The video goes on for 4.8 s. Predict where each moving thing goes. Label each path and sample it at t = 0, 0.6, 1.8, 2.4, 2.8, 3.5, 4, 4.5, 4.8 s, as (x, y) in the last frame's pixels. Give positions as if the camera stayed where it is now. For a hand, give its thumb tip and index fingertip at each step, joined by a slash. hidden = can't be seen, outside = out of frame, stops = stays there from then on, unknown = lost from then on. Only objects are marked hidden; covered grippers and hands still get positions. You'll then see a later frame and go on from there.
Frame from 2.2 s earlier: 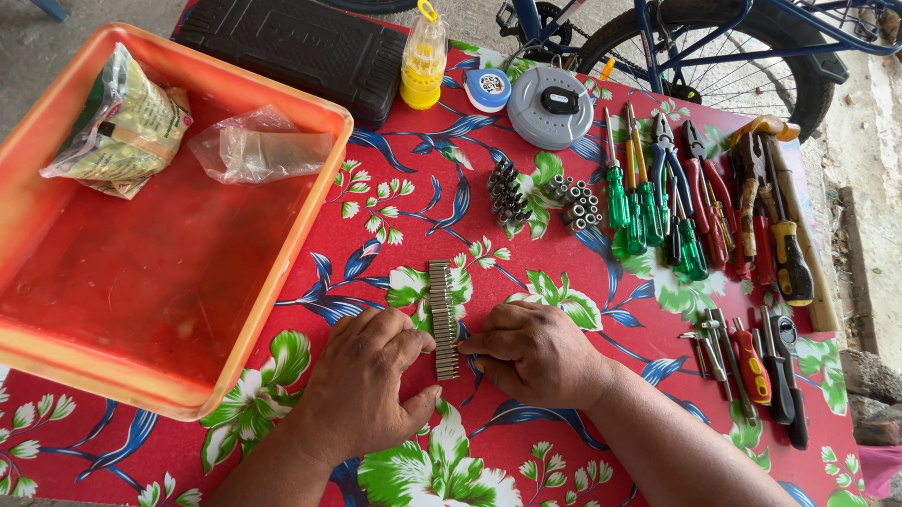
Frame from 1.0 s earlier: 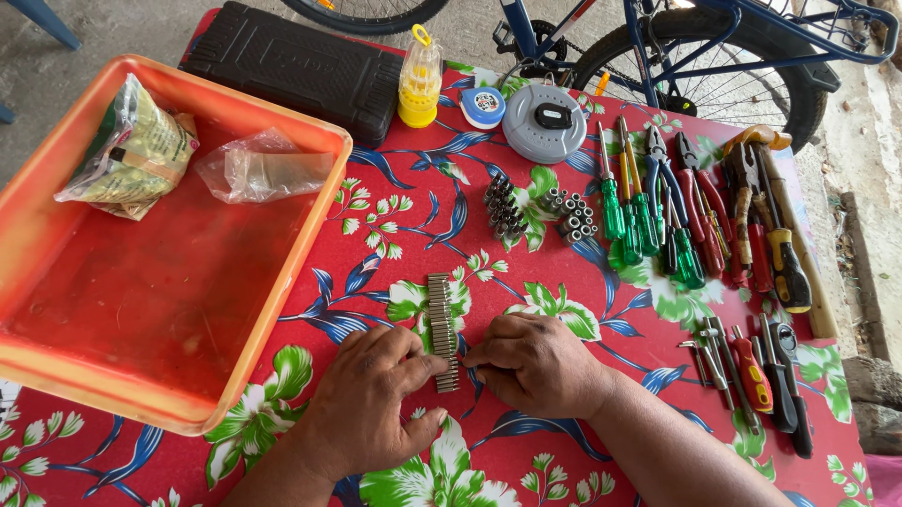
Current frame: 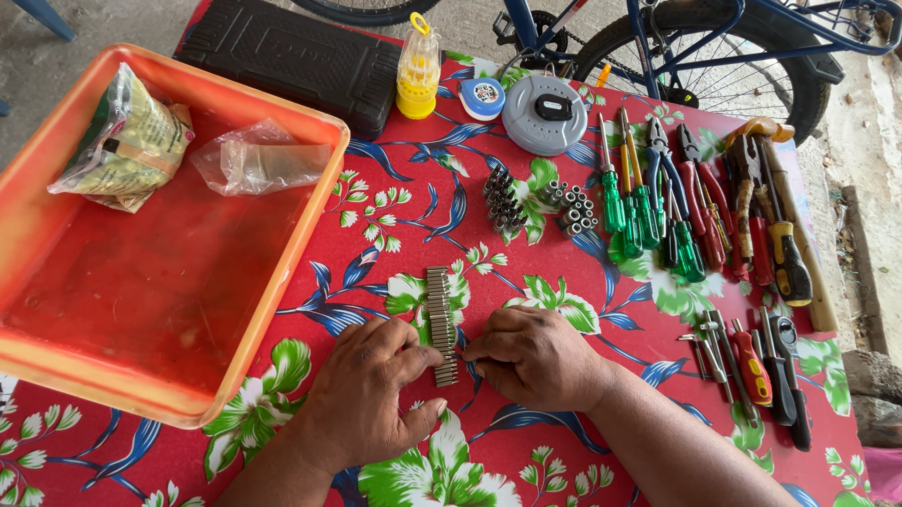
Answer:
left hand: (442, 408)/(435, 356) (434, 393)/(431, 356) (423, 240)/(418, 238) (432, 254)/(429, 250) (434, 257)/(433, 248) (428, 257)/(436, 257) (423, 272)/(411, 266) (431, 375)/(396, 339) (414, 355)/(388, 327)

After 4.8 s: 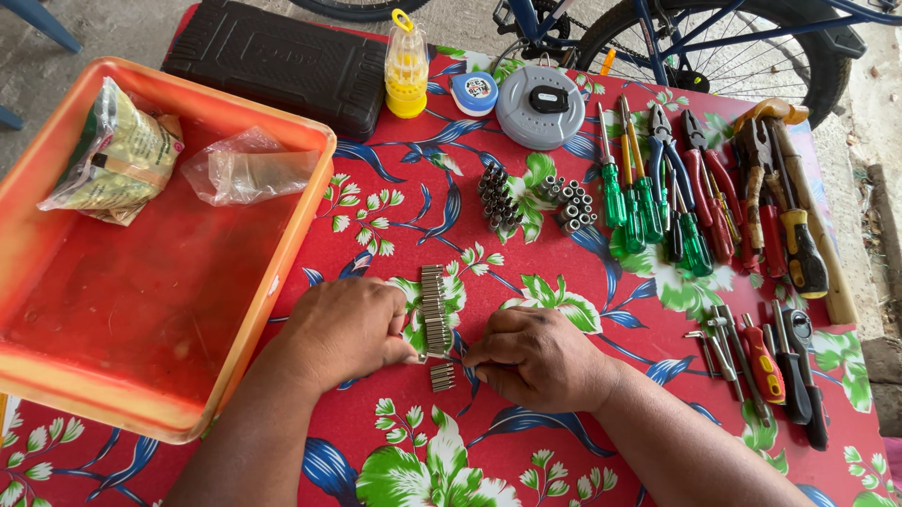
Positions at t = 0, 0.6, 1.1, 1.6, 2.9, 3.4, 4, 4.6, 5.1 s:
left hand: (410, 363)/(383, 335) (391, 343)/(392, 343) (388, 334)/(380, 332) (390, 335)/(384, 326) (390, 332)/(380, 328) (390, 330)/(383, 324) (389, 332)/(378, 323) (418, 253)/(421, 252) (417, 265)/(430, 258)
right hand: (480, 375)/(468, 365) (478, 362)/(462, 348) (473, 373)/(451, 352) (457, 384)/(437, 366) (459, 416)/(439, 359) (459, 416)/(446, 353) (464, 415)/(445, 353) (471, 413)/(453, 356) (475, 411)/(457, 357)

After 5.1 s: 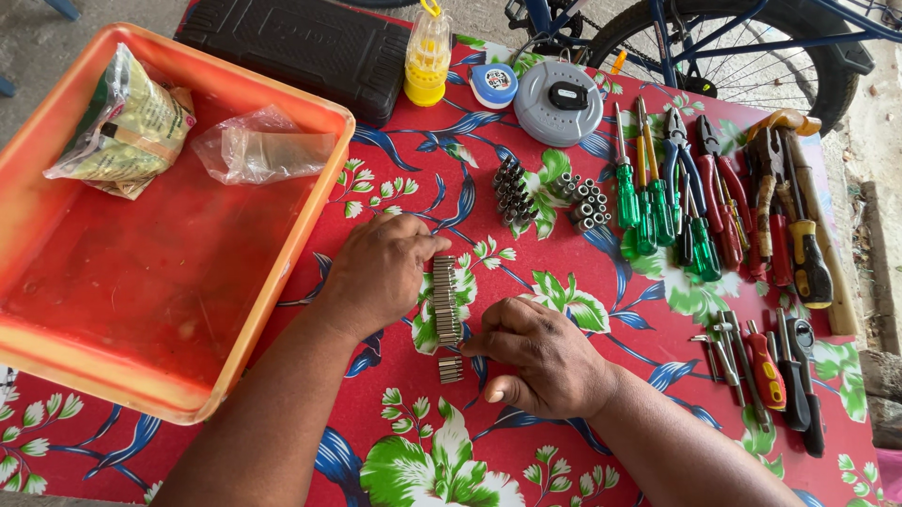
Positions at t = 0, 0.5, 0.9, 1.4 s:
right hand: (488, 402)/(467, 347) (489, 403)/(467, 348) (477, 399)/(471, 363) (468, 434)/(455, 388)

